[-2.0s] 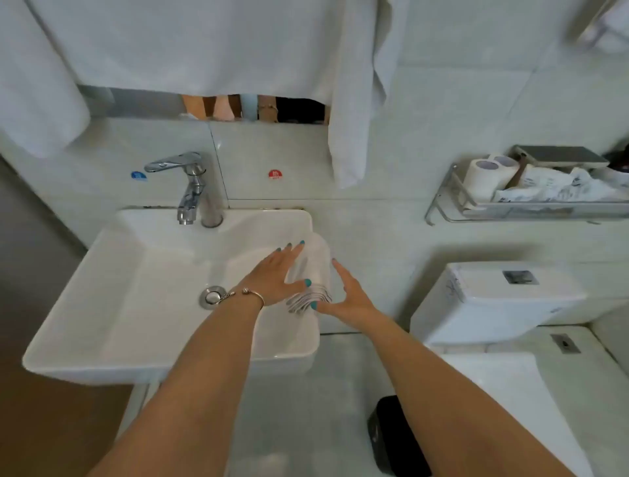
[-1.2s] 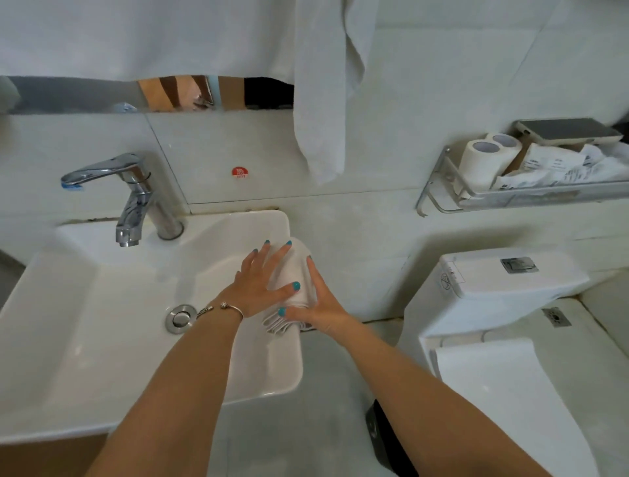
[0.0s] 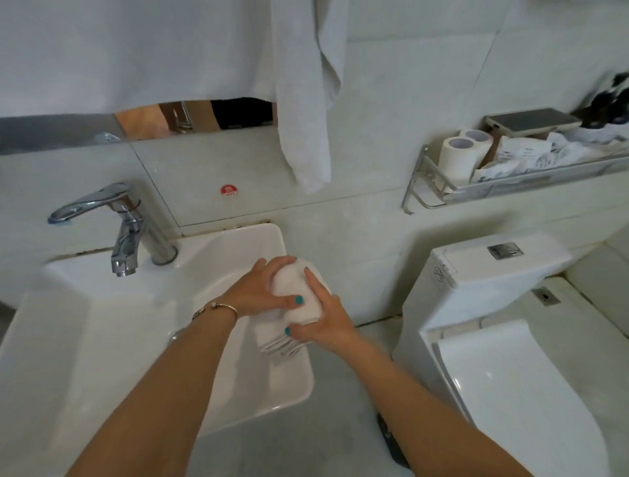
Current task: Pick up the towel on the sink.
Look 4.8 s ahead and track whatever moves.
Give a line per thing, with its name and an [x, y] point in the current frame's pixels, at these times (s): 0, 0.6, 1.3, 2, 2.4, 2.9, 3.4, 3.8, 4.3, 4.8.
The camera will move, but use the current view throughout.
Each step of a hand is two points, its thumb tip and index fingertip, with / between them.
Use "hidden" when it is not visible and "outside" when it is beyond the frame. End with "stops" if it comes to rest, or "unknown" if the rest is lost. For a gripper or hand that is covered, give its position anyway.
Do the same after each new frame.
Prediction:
white towel: [294, 303] [354, 313] [493, 357] [521, 388] [526, 431] outside [519, 467] [478, 466] [448, 457] [441, 466]
left hand: [304, 300]/[296, 257] [356, 328]/[366, 269] [503, 367]/[513, 313] [528, 399]/[550, 355] [516, 445]/[562, 399] outside/[587, 441] outside/[538, 439] outside/[490, 446] [439, 463]/[458, 442] [433, 474]/[452, 451]
right hand: [285, 332]/[305, 270] [353, 348]/[376, 281] [505, 392]/[525, 325] [522, 419]/[563, 371] [527, 455]/[579, 415] outside/[606, 458] outside/[552, 451] outside/[504, 455] [445, 471]/[468, 452] outside/[461, 462]

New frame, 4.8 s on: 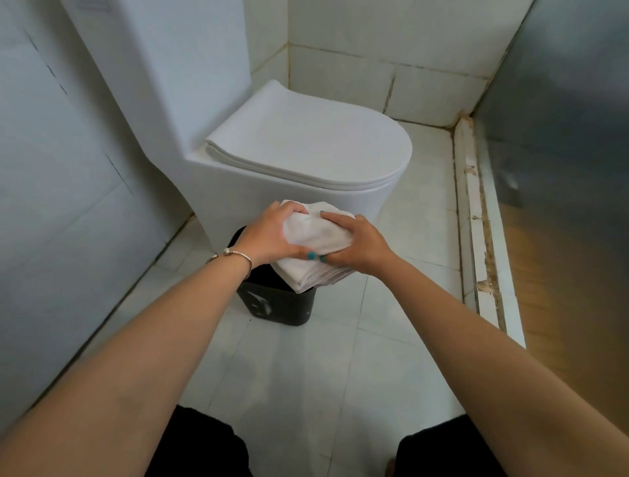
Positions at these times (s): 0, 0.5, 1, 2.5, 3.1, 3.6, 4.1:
white towel: [313, 243] [303, 258] [316, 266] [309, 259] [322, 254] [337, 241] [338, 248]
left hand: [313, 256]/[308, 214] [302, 272]/[293, 220] [313, 282]/[305, 227] [309, 268]/[299, 228] [309, 279]/[314, 214] [322, 259]/[321, 213] [318, 266]/[315, 245]
right hand: [323, 254]/[322, 212] [314, 272]/[313, 219] [324, 285]/[321, 227] [321, 276]/[312, 229] [345, 272]/[330, 220] [359, 251]/[348, 214] [365, 261]/[354, 228]

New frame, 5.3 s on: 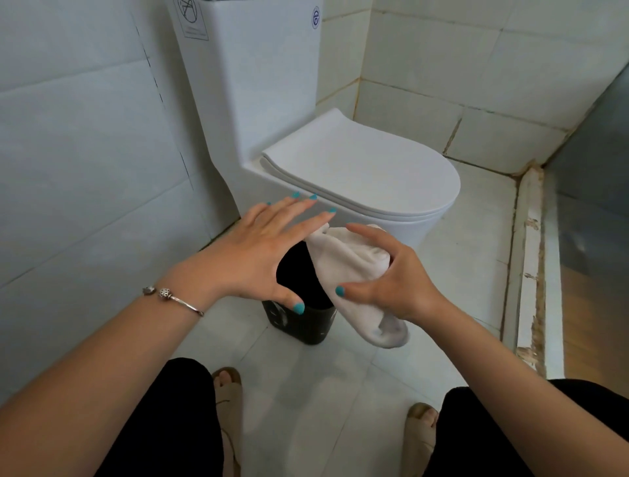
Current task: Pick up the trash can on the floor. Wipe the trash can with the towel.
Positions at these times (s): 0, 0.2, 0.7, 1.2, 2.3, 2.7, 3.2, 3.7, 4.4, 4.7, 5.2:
white towel: [358, 275] [371, 272] [408, 321] [405, 327] [416, 313] [419, 346] [399, 377] [394, 386] [401, 394] [387, 381] [388, 381]
small black trash can: [303, 295] [303, 295] [303, 295] [303, 295] [353, 323] [360, 378] [351, 379] [359, 375] [370, 369] [363, 362] [370, 355]
left hand: [301, 305]/[330, 213] [320, 285]/[323, 206] [347, 319]/[343, 268] [350, 308]/[352, 274] [313, 276]/[299, 243] [340, 339]/[324, 296] [333, 356]/[337, 322] [349, 374]/[338, 315] [362, 393]/[345, 312] [351, 395]/[342, 318] [354, 392]/[350, 322]
right hand: [336, 287]/[344, 224] [356, 284]/[362, 237] [390, 324]/[408, 292] [385, 332]/[403, 299] [394, 313]/[415, 277] [399, 343]/[423, 306] [379, 376]/[408, 351] [374, 381]/[404, 358] [392, 389]/[418, 362] [374, 370]/[400, 349] [377, 369]/[407, 349]

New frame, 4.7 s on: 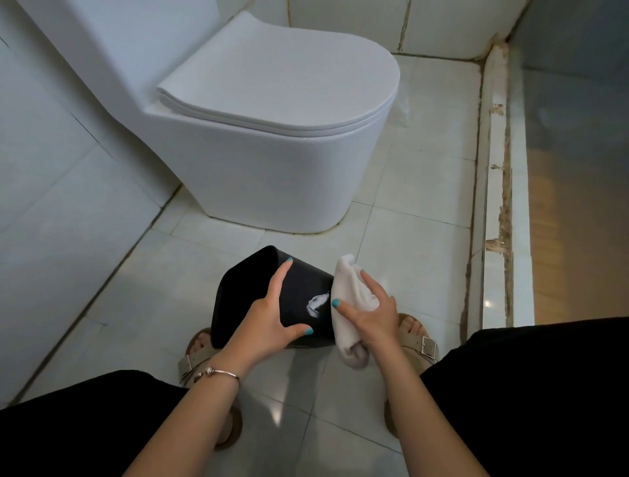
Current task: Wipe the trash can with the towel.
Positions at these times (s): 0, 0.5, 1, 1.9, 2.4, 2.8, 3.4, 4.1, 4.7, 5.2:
white towel: [351, 305] [352, 304] [346, 304] [344, 304] [342, 303] [347, 305] [333, 298] [345, 302] [342, 303] [342, 298]
left hand: [312, 327]/[287, 256] [315, 324]/[296, 258] [314, 321]/[297, 251] [307, 323]/[287, 254] [312, 324]/[294, 253] [311, 322]/[293, 253] [311, 322]/[291, 253] [318, 322]/[302, 249] [316, 323]/[298, 251] [326, 318]/[308, 244]
right hand: [336, 298]/[361, 271] [339, 296]/[367, 269] [339, 296]/[350, 270] [337, 294]/[354, 265] [334, 298]/[340, 271] [341, 294]/[351, 269] [325, 293]/[334, 266] [340, 293]/[350, 267] [334, 294]/[345, 267] [334, 292]/[344, 264]

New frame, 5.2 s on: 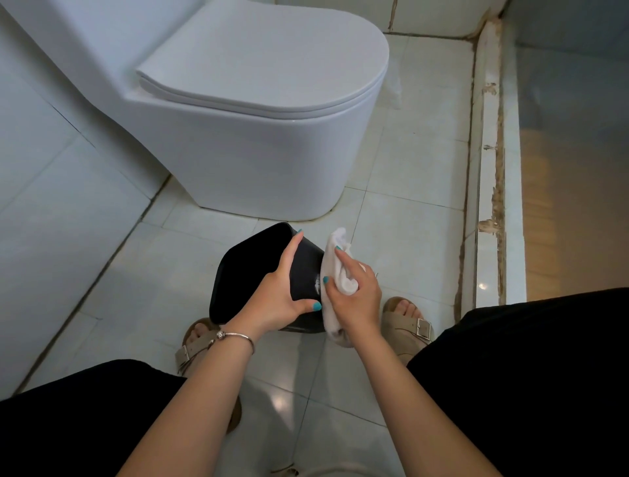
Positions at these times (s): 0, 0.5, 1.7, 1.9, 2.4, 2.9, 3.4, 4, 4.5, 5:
white towel: [335, 282] [325, 278] [329, 276] [336, 281] [333, 281] [339, 287] [347, 290] [344, 281] [346, 287] [327, 271]
left hand: [320, 303]/[300, 230] [313, 304]/[288, 233] [317, 301]/[291, 230] [314, 304]/[290, 232] [310, 306]/[286, 231] [308, 306]/[284, 231] [313, 307]/[291, 231] stops
right hand: [327, 277]/[336, 248] [317, 278]/[323, 246] [323, 268]/[329, 241] [328, 270]/[336, 244] [327, 271]/[334, 245] [333, 274]/[340, 250] [343, 273]/[348, 252] [338, 265]/[343, 244] [343, 264]/[346, 244] [323, 256]/[326, 233]

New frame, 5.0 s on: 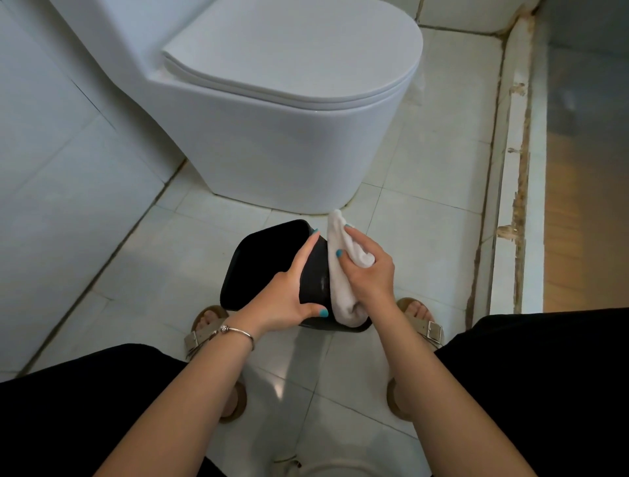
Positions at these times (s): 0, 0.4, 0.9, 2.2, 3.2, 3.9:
white towel: [344, 268] [331, 259] [352, 276] [352, 273] [367, 280] [375, 288]
small black trash can: [288, 274] [283, 273] [283, 274] [286, 274] [297, 275] [301, 274]
left hand: [327, 308]/[315, 228] [323, 301]/[306, 225] [316, 299]/[292, 224] [325, 300]/[306, 225] [328, 306]/[321, 230] [334, 302]/[322, 226]
right hand: [341, 252]/[345, 229] [323, 244]/[327, 219] [346, 259]/[350, 237] [348, 256]/[350, 233] [366, 257]/[363, 239] [377, 265]/[375, 250]

